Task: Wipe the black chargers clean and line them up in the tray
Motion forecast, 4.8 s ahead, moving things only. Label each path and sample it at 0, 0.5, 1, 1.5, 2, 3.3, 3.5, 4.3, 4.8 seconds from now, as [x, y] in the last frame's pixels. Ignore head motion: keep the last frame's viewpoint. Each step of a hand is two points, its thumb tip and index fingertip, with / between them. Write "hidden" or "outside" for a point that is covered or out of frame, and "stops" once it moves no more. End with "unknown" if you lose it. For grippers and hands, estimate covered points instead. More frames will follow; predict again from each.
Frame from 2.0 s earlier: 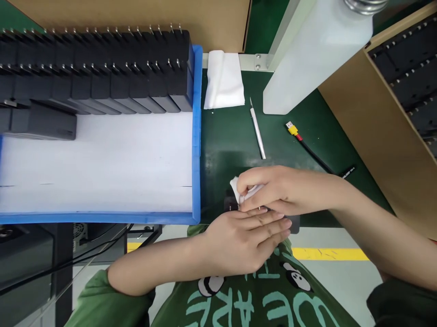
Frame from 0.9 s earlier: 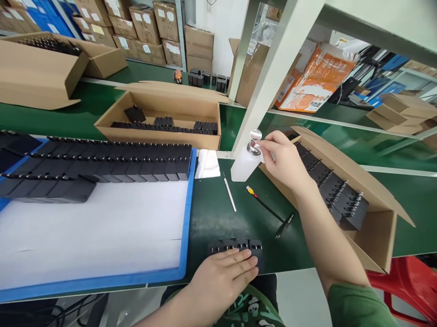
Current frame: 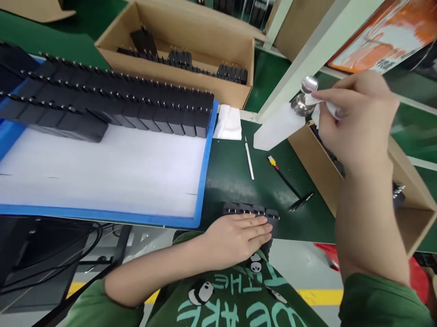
white wiping cloth: [324, 109] [255, 193] [245, 200] [238, 201] [238, 199] [317, 112] [338, 98] [312, 113] [308, 115]
right hand: [324, 107]/[308, 96] [262, 193]/[249, 205] [251, 195]/[248, 213] [245, 198]/[241, 214] [242, 197]/[238, 214] [318, 111]/[301, 110] [338, 98]/[320, 92] [297, 105]/[299, 110] [297, 106]/[297, 115]

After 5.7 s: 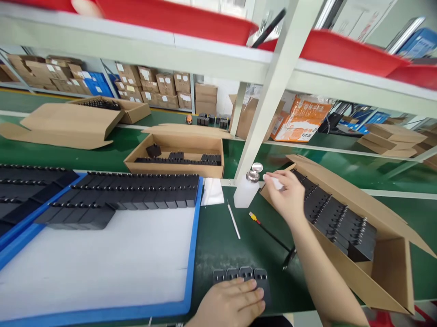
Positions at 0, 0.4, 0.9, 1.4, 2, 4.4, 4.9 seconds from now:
white wiping cloth: [274, 183] [235, 258] [251, 221] [261, 169] [230, 260] [259, 261] [286, 289]
left hand: [258, 311]/[265, 301] [253, 311]/[265, 300] [255, 307]/[265, 301] [255, 311]/[265, 300] [255, 308]/[264, 298] [255, 308]/[264, 299] [236, 320]/[226, 246]
right hand: [265, 177]/[264, 177] [231, 265]/[226, 271] [249, 217]/[244, 217] [258, 171]/[253, 175] [229, 260]/[229, 272] [262, 260]/[256, 266] [278, 286]/[277, 280]

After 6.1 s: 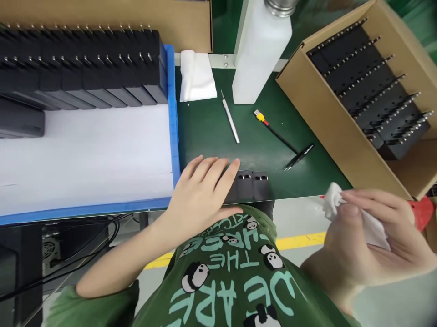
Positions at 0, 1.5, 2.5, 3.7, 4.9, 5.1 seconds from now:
white wiping cloth: [348, 211] [215, 155] [240, 163] [232, 158] stops
black charger: hidden [205, 252] [184, 258] hidden [436, 170] outside
black charger: [229, 189] [191, 227] [193, 232] [277, 191] outside outside
black charger: [244, 186] [177, 191] [201, 189] [314, 178] outside [418, 154]
left hand: [239, 209]/[238, 163] [120, 224]/[218, 175] [201, 227]/[191, 164] unknown

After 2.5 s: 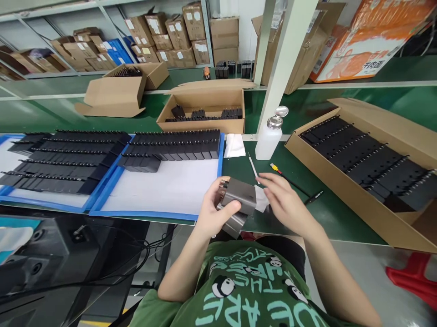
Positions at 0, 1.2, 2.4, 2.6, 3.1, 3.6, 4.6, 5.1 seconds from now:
black charger: [231, 223] [254, 213] [396, 206] [404, 188] [407, 194] outside hidden hidden
black charger: [236, 209] [277, 203] [411, 198] [417, 180] [423, 188] outside outside outside
black charger: [240, 193] [296, 197] outside [425, 203] hidden hidden hidden hidden
left hand: [241, 203]/[235, 184] [261, 225]/[250, 166] outside/[416, 190] outside/[423, 172] outside/[432, 178] outside unknown
right hand: [266, 192]/[254, 180] [292, 208]/[281, 182] outside [411, 201]/[411, 194] outside outside outside outside

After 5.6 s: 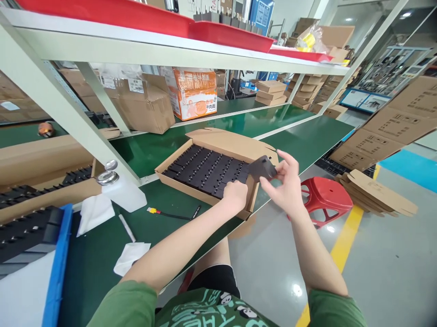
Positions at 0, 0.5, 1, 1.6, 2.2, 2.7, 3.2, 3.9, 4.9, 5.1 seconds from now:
white wiping cloth: [131, 257] [131, 257] [131, 257] [130, 259] [56, 323] [130, 281] outside [147, 255] stops
black charger: [262, 170] [243, 172] hidden hidden hidden hidden hidden [239, 178] [239, 178] hidden
black charger: hidden hidden [144, 275] outside outside outside [71, 300] [105, 293] [190, 217] [255, 179]
right hand: [261, 180]/[263, 161] [244, 166]/[249, 162] [207, 202]/[208, 188] [128, 264]/[111, 270] outside [108, 286]/[60, 313] outside outside/[44, 290] [166, 240]/[177, 198] [234, 188]/[240, 168]

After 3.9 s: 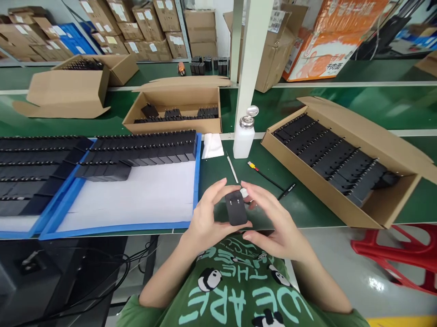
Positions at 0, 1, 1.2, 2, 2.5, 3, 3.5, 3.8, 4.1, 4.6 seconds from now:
white wiping cloth: [244, 193] [244, 193] [244, 193] [244, 193] [244, 193] [244, 193] [244, 193] [244, 193] [244, 193] [257, 218]
black charger: [236, 208] [300, 190] [408, 190] hidden hidden [381, 186] stops
row of four black chargers: [104, 171] hidden hidden [103, 172] [98, 173] [111, 182] [240, 198] [238, 213] stops
left hand: [248, 226]/[225, 180] [250, 222]/[235, 173] [227, 210]/[211, 173] [99, 168]/[88, 157] [95, 173]/[89, 164] [116, 186]/[110, 169] [232, 216]/[233, 192] [231, 221]/[229, 201] [229, 229]/[226, 193] [230, 226]/[229, 193]
right hand: [244, 236]/[247, 191] [315, 205]/[342, 170] [401, 191]/[430, 169] unknown

